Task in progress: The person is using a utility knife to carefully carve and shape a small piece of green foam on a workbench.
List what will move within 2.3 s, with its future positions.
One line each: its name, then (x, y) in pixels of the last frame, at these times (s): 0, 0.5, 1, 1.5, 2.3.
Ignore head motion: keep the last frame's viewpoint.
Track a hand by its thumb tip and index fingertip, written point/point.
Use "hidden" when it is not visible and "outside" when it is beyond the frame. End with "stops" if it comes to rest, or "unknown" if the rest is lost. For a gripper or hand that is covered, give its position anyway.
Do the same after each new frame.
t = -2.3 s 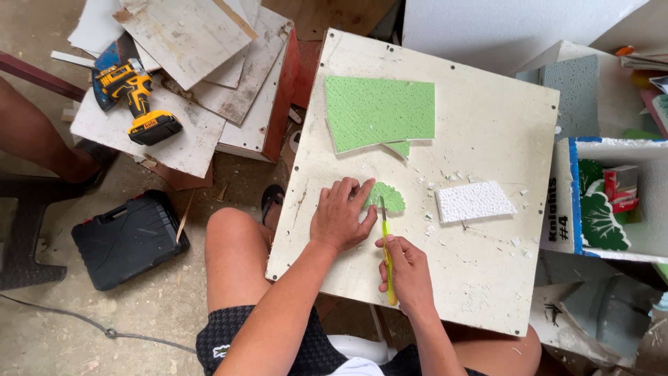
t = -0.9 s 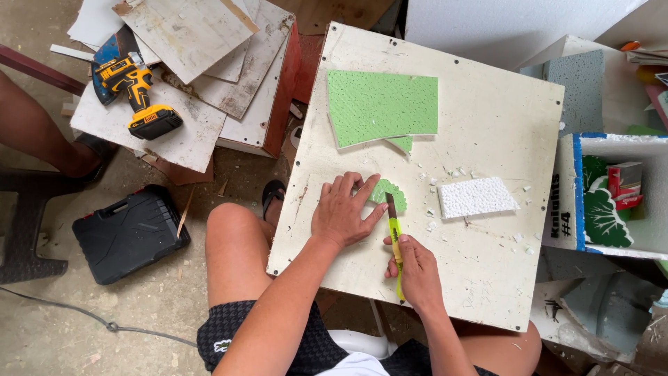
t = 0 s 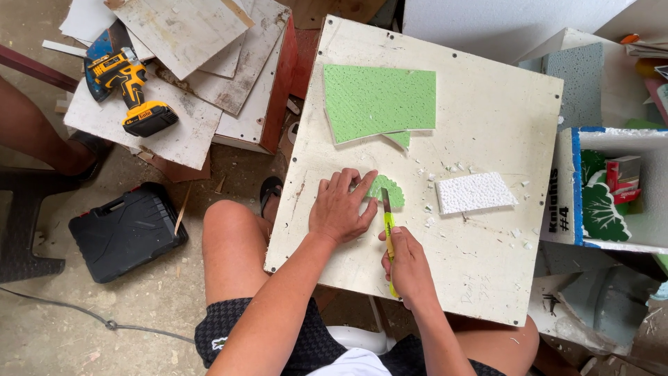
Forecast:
yellow utility knife: (389, 237) (390, 238) (391, 239) (404, 250) (409, 213)
right hand: (398, 229)/(379, 243) (400, 230)/(379, 242) (398, 228)/(383, 246) (410, 237)/(394, 246) (422, 202)/(398, 206)

